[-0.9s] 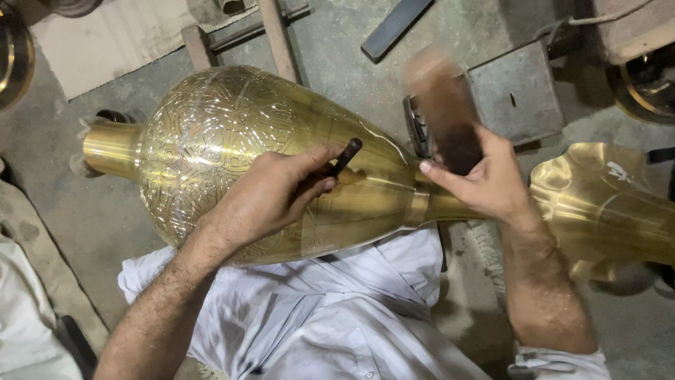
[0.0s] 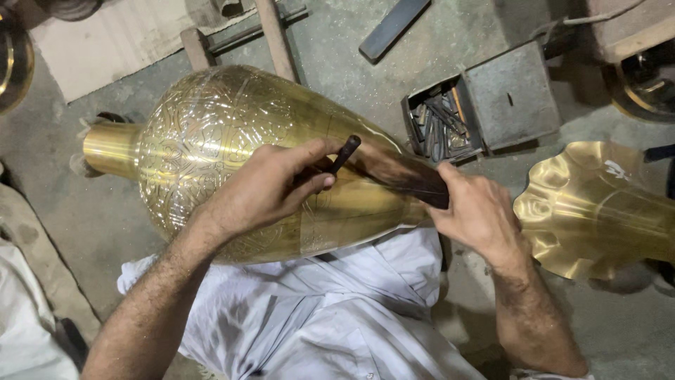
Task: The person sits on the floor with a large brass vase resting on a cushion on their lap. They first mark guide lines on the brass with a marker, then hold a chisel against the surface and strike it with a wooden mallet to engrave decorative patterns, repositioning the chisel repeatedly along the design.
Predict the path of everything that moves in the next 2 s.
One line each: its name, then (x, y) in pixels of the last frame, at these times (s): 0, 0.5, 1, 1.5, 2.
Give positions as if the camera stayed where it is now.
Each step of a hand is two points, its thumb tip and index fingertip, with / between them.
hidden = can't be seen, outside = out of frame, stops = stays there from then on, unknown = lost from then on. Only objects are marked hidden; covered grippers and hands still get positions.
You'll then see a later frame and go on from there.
dark metal chisel: (342, 157) (352, 161) (364, 179) (367, 201) (366, 189)
flat wooden mallet: (399, 173) (424, 146) (437, 184) (488, 232) (404, 225)
left hand: (331, 181)/(344, 156) (339, 184)/(355, 155) (347, 197)/(368, 170) (344, 211)/(373, 197) (340, 203)/(368, 192)
right hand: (424, 195)/(438, 174) (429, 178)/(442, 161) (426, 207)/(442, 196) (414, 237)/(422, 235) (400, 250)/(420, 246)

